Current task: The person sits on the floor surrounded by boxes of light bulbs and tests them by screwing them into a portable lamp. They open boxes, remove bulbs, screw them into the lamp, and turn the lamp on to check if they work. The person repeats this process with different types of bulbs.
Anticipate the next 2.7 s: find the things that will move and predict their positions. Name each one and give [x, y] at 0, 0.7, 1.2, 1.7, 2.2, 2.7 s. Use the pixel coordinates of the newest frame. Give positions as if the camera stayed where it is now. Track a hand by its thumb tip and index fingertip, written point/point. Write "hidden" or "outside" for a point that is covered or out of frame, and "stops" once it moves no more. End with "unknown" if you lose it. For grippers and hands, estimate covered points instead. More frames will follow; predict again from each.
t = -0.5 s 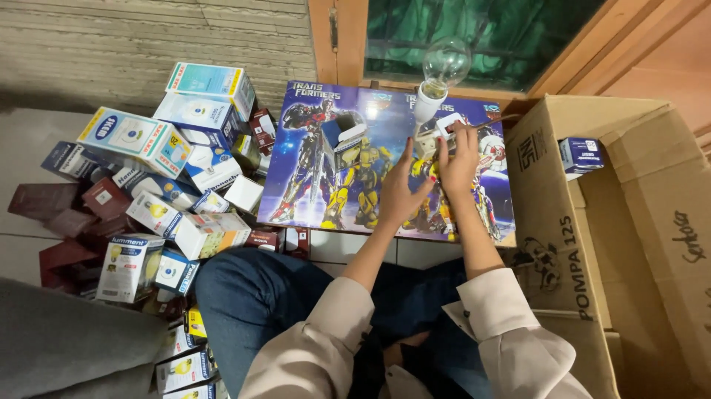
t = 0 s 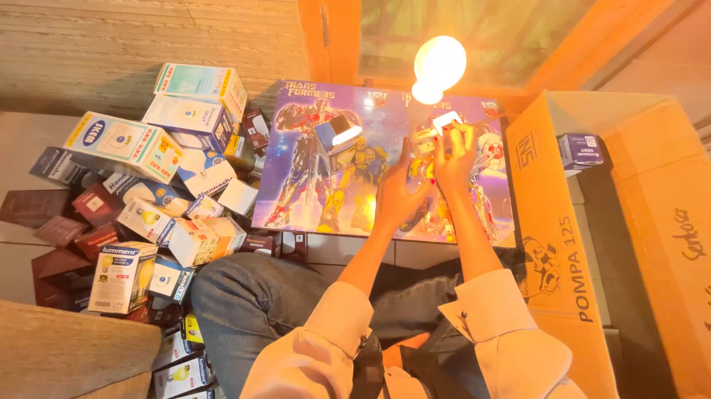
left hand: [432, 183]/[405, 141] [436, 186]/[410, 145] [434, 188]/[409, 145] [435, 186]/[420, 159] [431, 187]/[426, 170] [430, 186]/[427, 175]

